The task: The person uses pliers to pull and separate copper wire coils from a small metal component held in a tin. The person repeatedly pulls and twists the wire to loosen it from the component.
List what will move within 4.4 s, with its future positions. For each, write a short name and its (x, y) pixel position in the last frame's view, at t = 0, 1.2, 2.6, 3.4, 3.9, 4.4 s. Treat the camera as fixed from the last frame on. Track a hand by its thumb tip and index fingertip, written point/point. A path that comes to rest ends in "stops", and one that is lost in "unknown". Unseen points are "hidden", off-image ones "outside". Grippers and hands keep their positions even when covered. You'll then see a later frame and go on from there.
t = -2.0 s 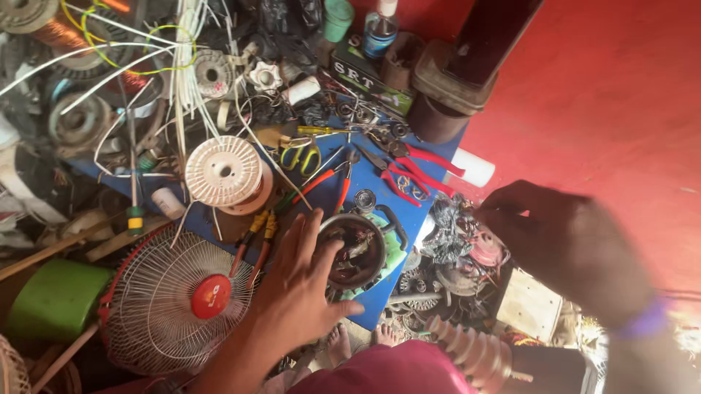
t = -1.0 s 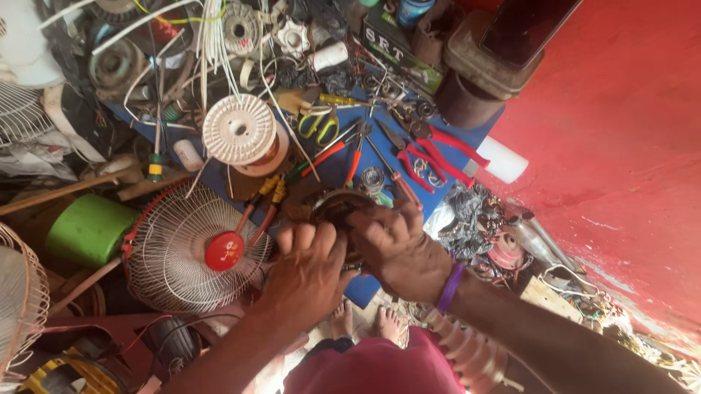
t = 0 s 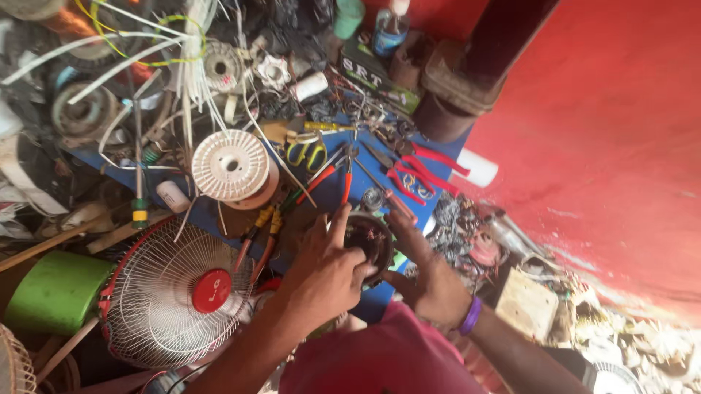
left hand: (369, 270)/(352, 267) (358, 279)/(362, 265) (354, 283)/(355, 267) (371, 255)/(357, 227) (367, 252)/(349, 213) (363, 241)/(350, 214)
right hand: (383, 276)/(392, 212) (375, 272)/(389, 218) (374, 271)/(393, 222) (371, 287)/(396, 237) (377, 261)/(395, 232) (390, 249)/(397, 234)

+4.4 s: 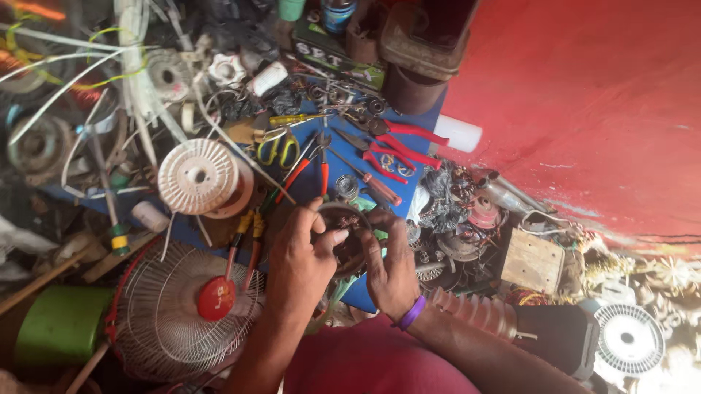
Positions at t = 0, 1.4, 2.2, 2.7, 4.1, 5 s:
round metal motor housing with copper coils: (338, 238) (343, 251) (331, 252) (322, 247) (342, 243) (331, 245)
orange-handled cutting pliers: (315, 163) (315, 163) (315, 163) (319, 149) (406, 300) (396, 286)
left hand: (342, 231)/(323, 207) (368, 296)/(338, 247) (353, 263)/(333, 267) (335, 258)/(325, 244) (356, 273)/(336, 248) (357, 285)/(327, 259)
right hand: (369, 235)/(375, 219) (380, 194)/(377, 183) (347, 165)/(361, 165) (325, 146)/(326, 154) (420, 323)/(400, 293) (421, 301)/(410, 289)

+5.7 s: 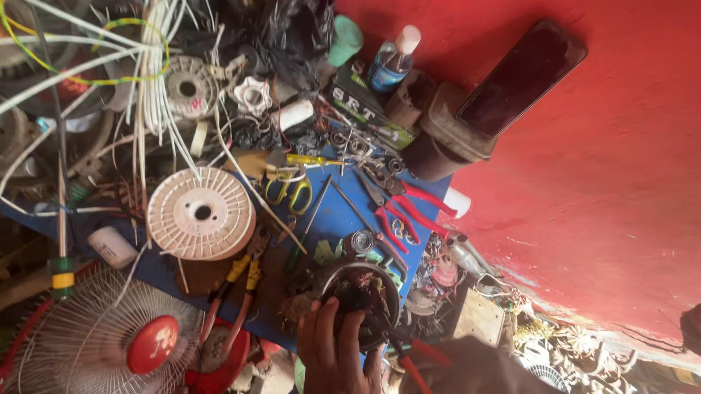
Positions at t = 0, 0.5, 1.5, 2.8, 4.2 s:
round metal motor housing with copper coils: (361, 301) (365, 305) (371, 298) (385, 315) (373, 308)
orange-handled cutting pliers: (405, 351) (402, 359) (400, 352) (398, 362) (363, 341)
left hand: (382, 340)/(356, 314) (380, 351)/(363, 318) (377, 349)/(368, 306) (359, 358)/(377, 322) (345, 351)/(365, 318)
right hand: (433, 378)/(414, 362) (418, 387)/(396, 368) (412, 386)/(408, 381) outside/(391, 393) (359, 360)/(355, 361)

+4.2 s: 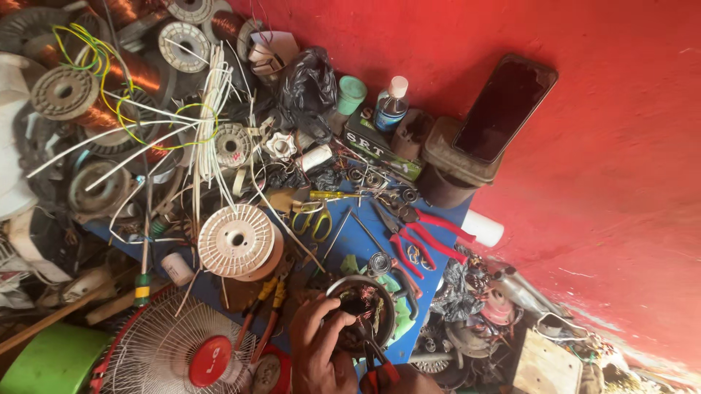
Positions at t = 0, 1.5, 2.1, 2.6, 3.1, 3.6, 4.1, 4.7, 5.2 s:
round metal motor housing with copper coils: (359, 313) (355, 304) (359, 303) (352, 305) (352, 310) (354, 306) (355, 305) (360, 300) (353, 295)
orange-handled cutting pliers: (376, 357) (401, 371) (401, 354) (407, 357) (412, 372) (410, 371) (403, 376) (400, 358) (393, 339)
left hand: (334, 352)/(350, 321) (337, 335)/(357, 305) (342, 338)/(345, 293) (358, 331)/(348, 303) (350, 333)/(350, 320) (351, 321)/(347, 328) (354, 325)/(348, 308) (354, 327)/(352, 308) (352, 318)/(348, 303)
right hand: (373, 377)/(370, 379) (414, 379)/(420, 384) (426, 392)/outside (421, 373)/(401, 372) (425, 381)/(424, 374) (418, 384)/(434, 380) (400, 377)/(405, 368) (402, 374)/(409, 359) (410, 385)/(400, 371)

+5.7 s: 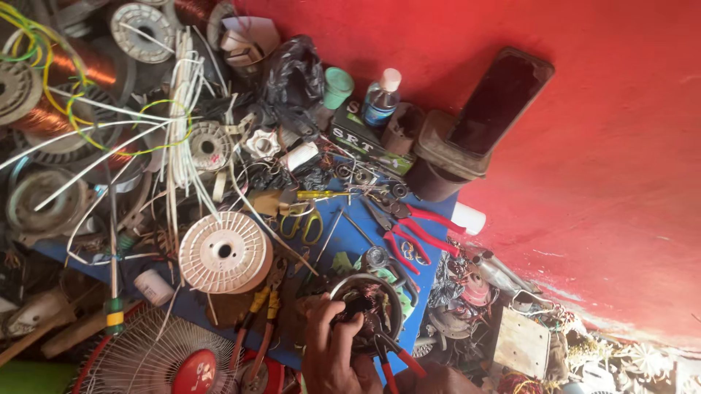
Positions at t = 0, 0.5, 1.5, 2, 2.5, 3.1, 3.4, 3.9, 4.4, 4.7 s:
orange-handled cutting pliers: (389, 353) (378, 354) (392, 353) (396, 344) (388, 348) (389, 341) (393, 340) (398, 345) (396, 340) (393, 353)
left hand: (356, 344)/(357, 324) (362, 351)/(359, 322) (362, 347)/(360, 323) (357, 347)/(362, 318) (360, 349)/(364, 323) (363, 344)/(360, 330) (349, 348)/(358, 325) (351, 358)/(360, 329) (369, 341)/(360, 319) (365, 341)/(363, 325)
right hand: (406, 390)/(402, 387) (393, 387)/(393, 392) (413, 385)/(407, 371) (412, 383)/(407, 382) (396, 382)/(391, 375) (410, 363)/(407, 343) (410, 364)/(409, 348) (406, 355)/(414, 348) (411, 346)/(428, 357) (403, 368)/(406, 372)

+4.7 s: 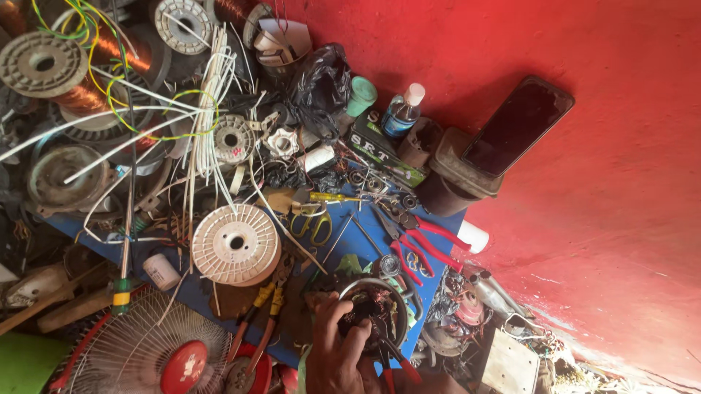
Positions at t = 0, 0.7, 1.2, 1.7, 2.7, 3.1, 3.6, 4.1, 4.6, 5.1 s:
round metal motor housing with copper coils: (371, 314) (375, 315) (371, 314) (373, 319) (378, 324) (376, 318) (383, 320) (373, 307) (373, 314) (377, 344)
orange-handled cutting pliers: (391, 359) (391, 353) (393, 343) (385, 348) (402, 243) (407, 248) (407, 248) (407, 248) (394, 237) (446, 253)
left hand: (369, 340)/(369, 324) (356, 352)/(364, 325) (358, 352)/(365, 322) (357, 352)/(362, 324) (370, 331)/(361, 329) (349, 323)/(361, 305) (383, 337)/(385, 299) (372, 303)/(361, 287) (372, 308)/(362, 299) (383, 352)/(360, 341)
right hand: (399, 375)/(402, 380) (398, 361)/(407, 362) (401, 378)/(403, 379) (385, 374)/(387, 373) (404, 279)/(415, 238) (374, 315)/(388, 266) (397, 305)/(394, 271) (440, 263)/(441, 248) (396, 261)/(380, 256) (495, 294)/(455, 265)

